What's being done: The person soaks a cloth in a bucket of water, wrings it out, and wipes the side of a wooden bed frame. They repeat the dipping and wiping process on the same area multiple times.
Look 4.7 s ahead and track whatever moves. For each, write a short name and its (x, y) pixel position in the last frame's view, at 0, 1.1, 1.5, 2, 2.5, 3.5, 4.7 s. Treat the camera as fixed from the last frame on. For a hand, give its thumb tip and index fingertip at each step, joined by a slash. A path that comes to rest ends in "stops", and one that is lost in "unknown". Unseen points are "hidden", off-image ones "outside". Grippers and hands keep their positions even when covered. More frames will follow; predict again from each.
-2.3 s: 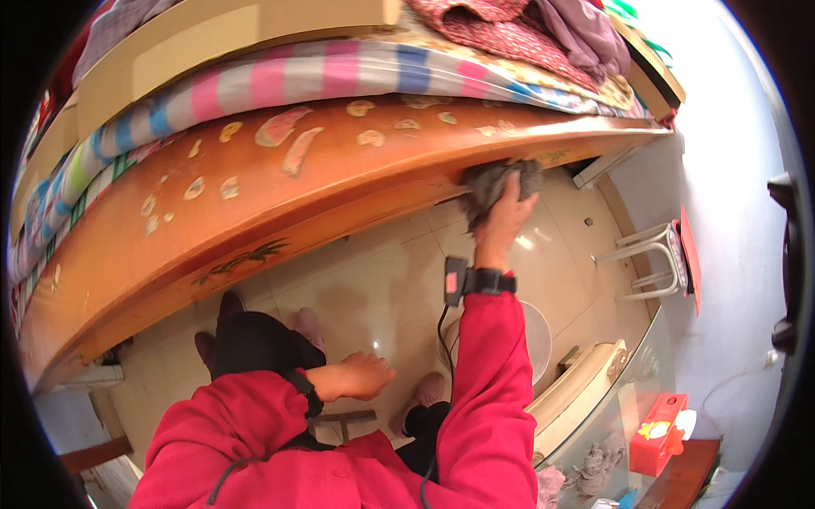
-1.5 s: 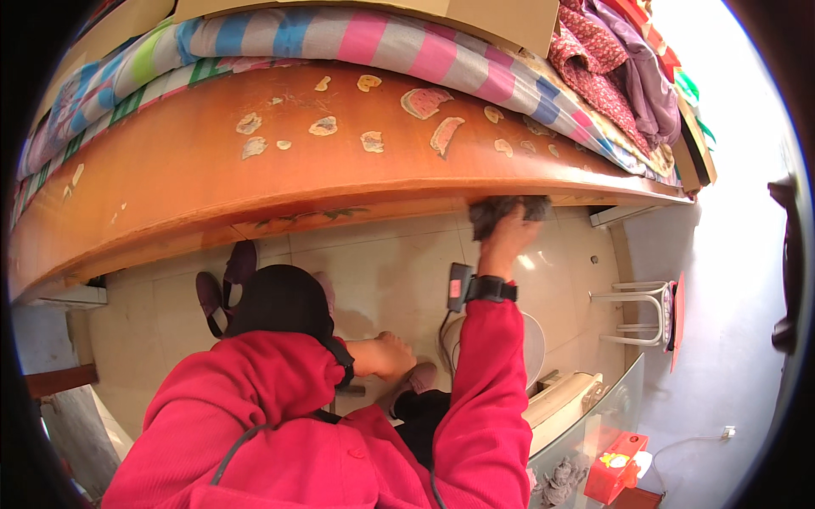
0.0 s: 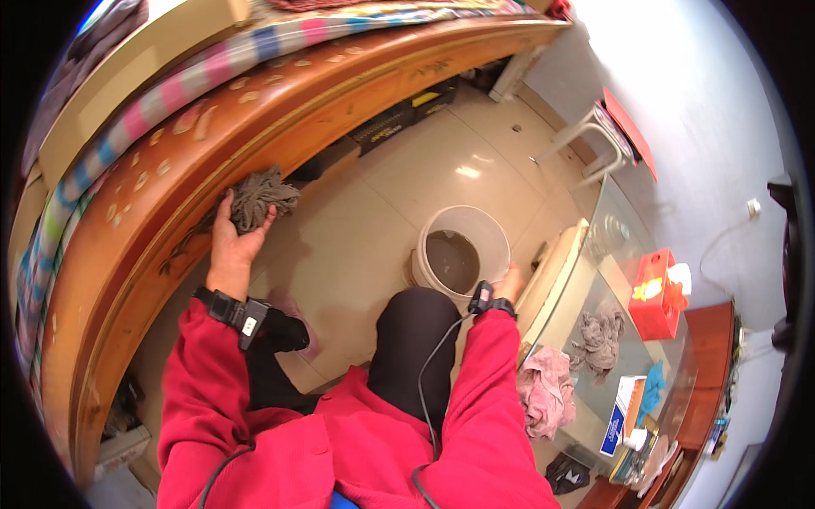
grey cleaning cloth: (261, 199) (290, 183) (295, 184) (252, 206) (337, 126) (307, 143) (374, 119)
white plastic bucket: (461, 253) (488, 242) (490, 242) (489, 232) stops
left hand: (229, 189)/(242, 186) (265, 165)/(275, 169) (271, 169)/(280, 171) (229, 198)/(241, 189) (307, 114)/(321, 108) (309, 273)/(307, 264) (340, 299)/(337, 286)
right hand: (511, 259)/(507, 262) (489, 275)/(484, 275) (507, 267)/(497, 270) (517, 174)/(517, 157) (390, 207)/(404, 184) (292, 156)/(324, 119) (373, 111)/(396, 109)

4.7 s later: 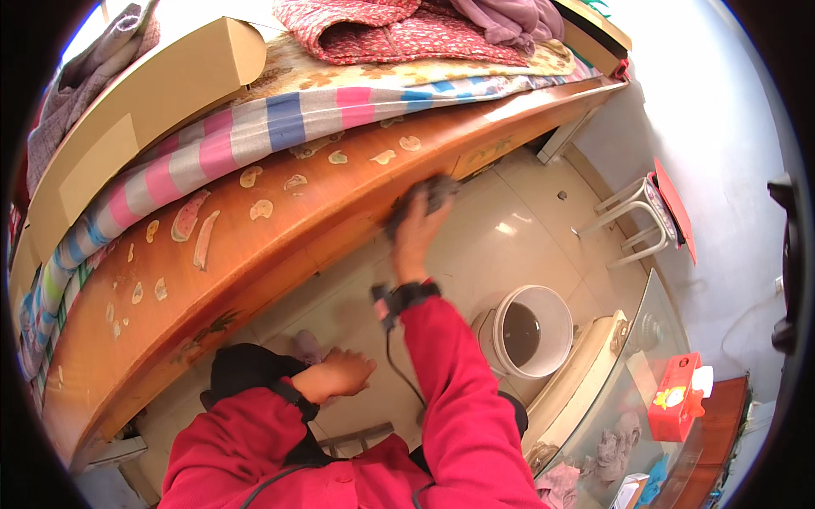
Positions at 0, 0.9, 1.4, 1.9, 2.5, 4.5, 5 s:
grey cleaning cloth: (422, 201) (507, 149) (491, 161) (371, 236) (326, 274) (291, 266) (386, 212)
left hand: (363, 388)/(361, 373) (368, 396)/(375, 377) (370, 397)/(377, 378) (374, 391)/(377, 381) (388, 396)/(395, 390) (158, 315)/(153, 308) (162, 314)/(156, 308)
right hand: (422, 194)/(447, 190) (505, 139)/(517, 135) (483, 161)/(505, 159) (364, 241)/(403, 215) (323, 256)/(351, 230) (273, 291)/(312, 248) (384, 209)/(410, 193)

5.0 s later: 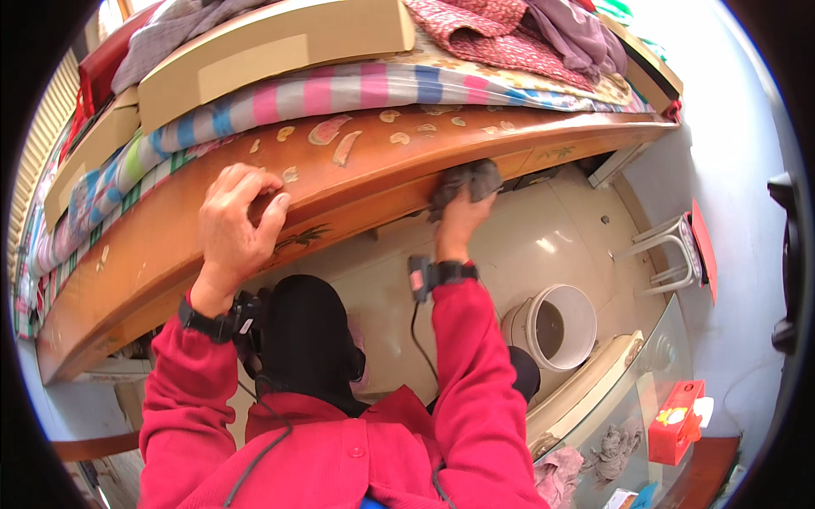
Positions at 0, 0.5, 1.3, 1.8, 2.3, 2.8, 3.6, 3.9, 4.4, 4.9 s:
grey cleaning cloth: (465, 183) (387, 211) (329, 236) (391, 221) (480, 203) (442, 185) (464, 174) (543, 158) (461, 191) (517, 163)
left hand: (280, 195)/(274, 191) (283, 199)/(275, 193) (271, 190)/(272, 190) (269, 188)/(271, 189) (261, 198)/(264, 190) (264, 194)/(263, 188) (262, 206)/(257, 192) (267, 214)/(251, 195) (275, 211)/(258, 191) (277, 214)/(258, 192)
right hand: (465, 180)/(487, 173) (383, 214)/(406, 194) (325, 242)/(332, 217) (382, 235)/(405, 211) (488, 200)/(499, 191) (407, 196)/(459, 181) (443, 177)/(489, 168) (538, 153)/(564, 150) (443, 192)/(478, 192) (497, 159)/(536, 164)

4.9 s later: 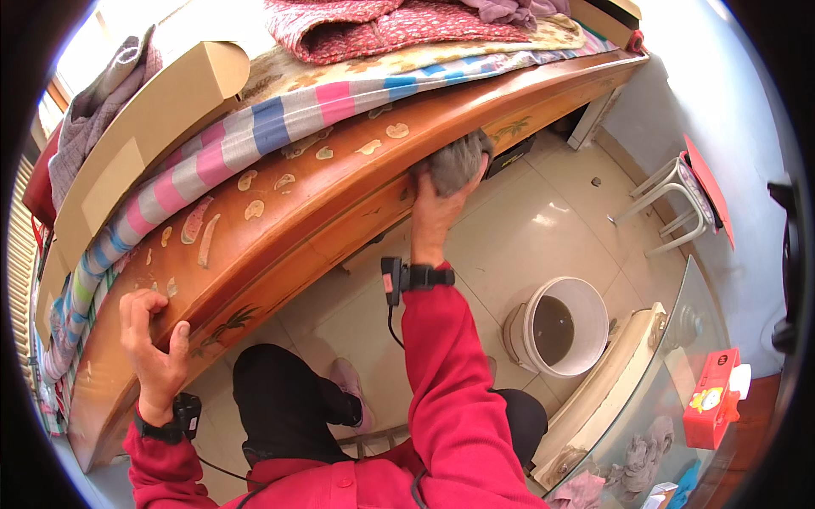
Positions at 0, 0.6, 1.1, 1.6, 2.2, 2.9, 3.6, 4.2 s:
grey cleaning cloth: (455, 162) (504, 144) (438, 181) (427, 176) (483, 147) (474, 172) (346, 235) (311, 266)
left hand: (182, 323)/(160, 307) (181, 333)/(157, 311) (180, 330)/(158, 309) (180, 330)/(160, 306) (181, 331)/(161, 306) (174, 329)/(159, 308) (174, 310)/(169, 308) (168, 302)/(171, 303)
right hand: (427, 165)/(481, 155) (513, 128)/(520, 127) (427, 181)/(468, 176) (412, 170)/(452, 160) (483, 130)/(494, 130) (475, 160)/(489, 157) (320, 227)/(380, 217) (307, 278)/(295, 264)

